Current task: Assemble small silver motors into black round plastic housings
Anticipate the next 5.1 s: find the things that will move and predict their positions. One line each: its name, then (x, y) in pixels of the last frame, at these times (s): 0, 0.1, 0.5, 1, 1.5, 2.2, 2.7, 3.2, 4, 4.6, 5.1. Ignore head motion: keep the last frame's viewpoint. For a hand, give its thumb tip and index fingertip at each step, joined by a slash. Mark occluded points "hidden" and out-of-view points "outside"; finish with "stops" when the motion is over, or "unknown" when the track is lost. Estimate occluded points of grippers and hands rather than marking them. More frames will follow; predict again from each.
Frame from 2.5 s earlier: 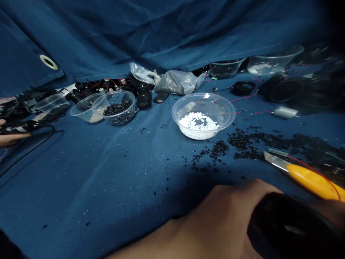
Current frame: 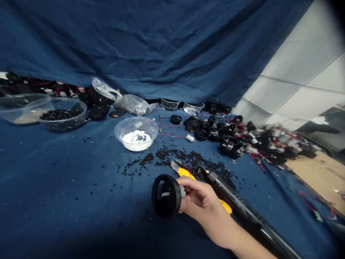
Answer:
black round housing with wired motor: (168, 195) (175, 198) (175, 199) (187, 189) (170, 212) (169, 215) (171, 227) (176, 234) (169, 223) (108, 159) (84, 157)
yellow utility knife: (188, 176) (188, 176) (188, 176) (188, 176) (188, 176) (188, 176) (188, 176) (188, 176) (188, 176) (188, 176) (192, 185)
right hand: (175, 203)/(172, 191) (181, 203)/(174, 190) (187, 202)/(174, 193) (184, 191)/(174, 191) (171, 216)/(166, 216) (167, 223)/(161, 218) (168, 225)/(159, 214) (171, 223)/(161, 216) (166, 220)/(157, 214) (205, 169)/(199, 167) (196, 193)/(190, 181)

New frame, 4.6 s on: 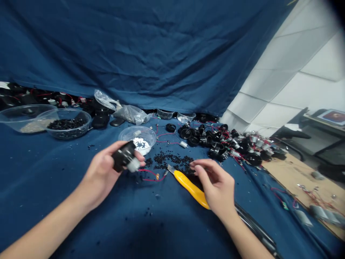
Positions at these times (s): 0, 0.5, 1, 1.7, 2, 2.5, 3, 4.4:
black round housing with wired motor: (125, 156) (105, 155) (131, 173) (133, 173) (135, 175) (137, 176) stops
yellow utility knife: (191, 188) (184, 184) (228, 179) (252, 192) stops
left hand: (107, 153)/(135, 148) (86, 133)/(123, 154) (128, 164)/(145, 170) (132, 169)/(147, 167) (134, 172)/(148, 168) (135, 174)/(149, 170) stops
right hand: (194, 167)/(189, 166) (188, 190)/(183, 180) (233, 179)/(230, 175) (171, 164)/(172, 163) (188, 155)/(188, 156) (185, 159)/(186, 161) (186, 158)/(186, 162) (185, 160)/(187, 165)

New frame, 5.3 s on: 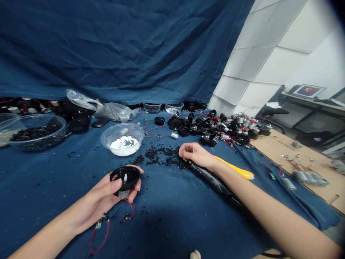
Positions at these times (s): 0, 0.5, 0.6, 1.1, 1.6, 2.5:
black round housing with wired motor: (125, 180) (125, 180) (125, 180) (125, 180) (126, 186) (129, 194)
black electric screwdriver: (217, 184) (217, 184) (217, 184) (217, 184) (228, 191) hidden
left hand: (121, 178)/(138, 169) (122, 178)/(139, 170) (122, 179)/(139, 170) (124, 178)/(140, 171) (140, 205)/(139, 175) (140, 205)/(140, 183)
right hand: (176, 153)/(178, 156) (176, 153)/(178, 157) (176, 153)/(178, 156) (176, 148)/(180, 157) (208, 178)/(216, 176) unknown

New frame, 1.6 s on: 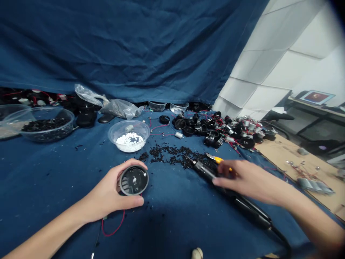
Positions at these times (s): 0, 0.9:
black round housing with wired motor: (134, 181) (136, 189)
left hand: (147, 199)/(146, 171) (145, 199)/(146, 179)

